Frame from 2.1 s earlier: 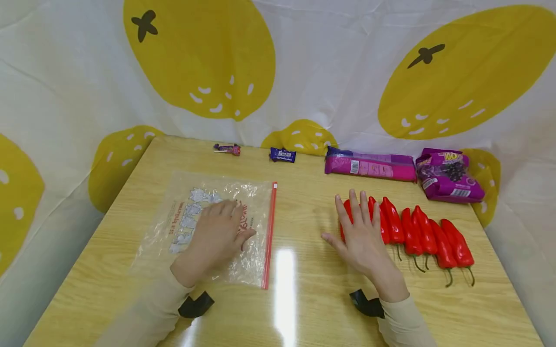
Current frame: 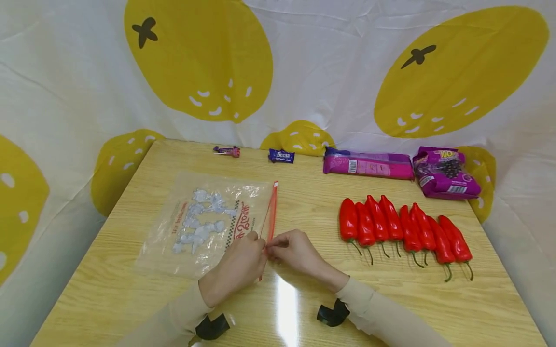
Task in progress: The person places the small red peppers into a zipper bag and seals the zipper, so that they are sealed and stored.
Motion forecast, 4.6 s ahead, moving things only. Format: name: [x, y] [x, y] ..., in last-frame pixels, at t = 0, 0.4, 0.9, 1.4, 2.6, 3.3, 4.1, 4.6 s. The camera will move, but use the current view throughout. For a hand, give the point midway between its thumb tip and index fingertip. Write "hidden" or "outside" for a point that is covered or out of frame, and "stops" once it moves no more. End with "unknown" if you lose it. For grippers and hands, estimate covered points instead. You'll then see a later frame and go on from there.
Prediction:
small red pepper: [348, 221] [348, 221] [348, 221] [348, 221] [269, 227] [231, 211] stops
small red pepper: [365, 226] [365, 226] [365, 226] [365, 226] [365, 226] [365, 226] [359, 223] [340, 227]
left hand: [261, 255] [249, 236] [235, 225] [242, 231] [257, 232] stops
right hand: [264, 251] [272, 260] [272, 260] [306, 230] [278, 232] [266, 221] [362, 234] [351, 234]

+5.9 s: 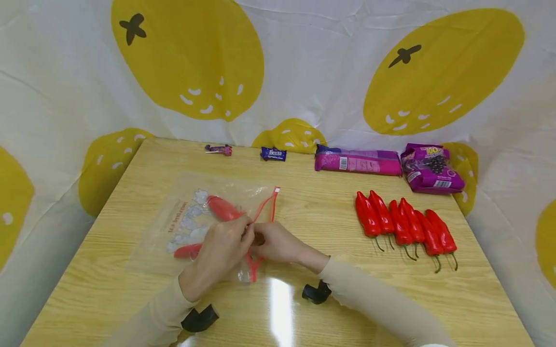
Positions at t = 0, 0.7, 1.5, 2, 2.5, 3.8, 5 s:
small red pepper: [367, 215] [361, 208] [271, 230] [209, 228] [201, 221] stops
small red pepper: [382, 213] [382, 213] [382, 213] [382, 213] [382, 213] [274, 236] [187, 234]
right hand: [250, 247] [370, 226] [279, 234] [242, 234] [307, 216] [285, 240] [335, 215]

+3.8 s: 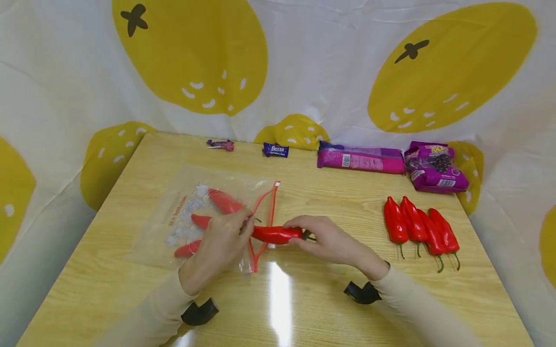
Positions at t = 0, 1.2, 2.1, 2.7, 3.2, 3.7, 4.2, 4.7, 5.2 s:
small red pepper: [275, 234] [182, 233] stops
small red pepper: [395, 221] [395, 221] [328, 215] [249, 226] [205, 215] [198, 210] stops
small red pepper: [414, 220] [414, 220] [414, 220] [414, 220] [414, 220] [414, 220] [408, 215] [303, 223] [247, 233]
right hand: [286, 237] [337, 213] [337, 223] [253, 228] [240, 220] [371, 206] [413, 228] [317, 224] [248, 236]

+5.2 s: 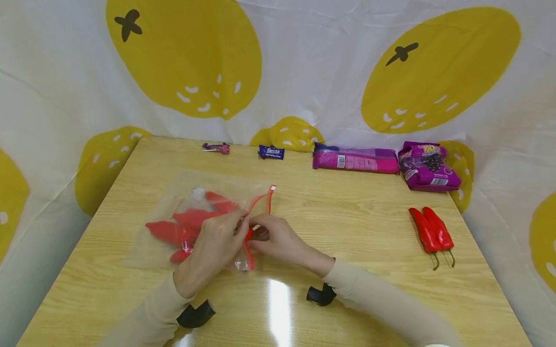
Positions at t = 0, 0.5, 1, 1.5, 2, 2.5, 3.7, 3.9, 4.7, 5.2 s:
small red pepper: [426, 231] [426, 231] [414, 217] [407, 213] [266, 233] [188, 223] [184, 221] [184, 221] [184, 221] hidden
small red pepper: [439, 228] [439, 228] [439, 228] [439, 228] [439, 228] [439, 228] [433, 223] [420, 214] [249, 234] hidden
right hand: [245, 238] [243, 229] [414, 216] [410, 218] [275, 237] [236, 237] [443, 234] [424, 224] [255, 234] [234, 231]

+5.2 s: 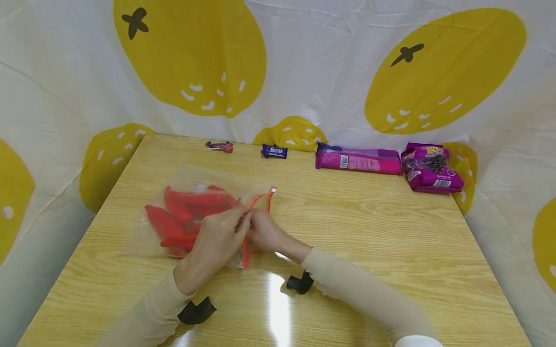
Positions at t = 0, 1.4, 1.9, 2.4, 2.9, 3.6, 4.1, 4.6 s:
clear zipper bag with red seal: [202, 220] [258, 236] [307, 213] [292, 210] [272, 225] [277, 222] [292, 192] [315, 247]
left hand: [247, 217] [243, 228] [239, 224] [213, 178] [288, 182] [287, 185] [213, 183] [287, 315]
right hand: [237, 229] [316, 201] [360, 181] [376, 172] [339, 195] [347, 182] [376, 160] [348, 174]

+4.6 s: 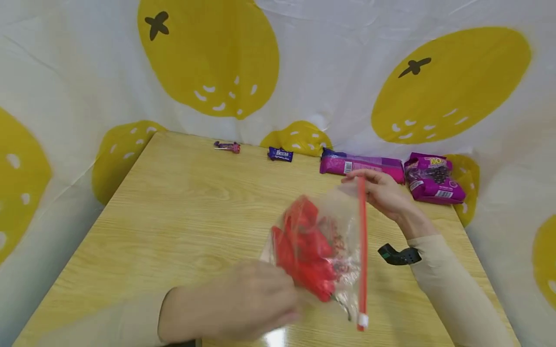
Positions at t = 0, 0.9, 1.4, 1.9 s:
clear zipper bag with red seal: [317, 249] [288, 256] [282, 242] [280, 238]
left hand: [293, 306] [281, 249] [269, 243] unknown
right hand: [353, 178] [300, 237] [305, 251] unknown

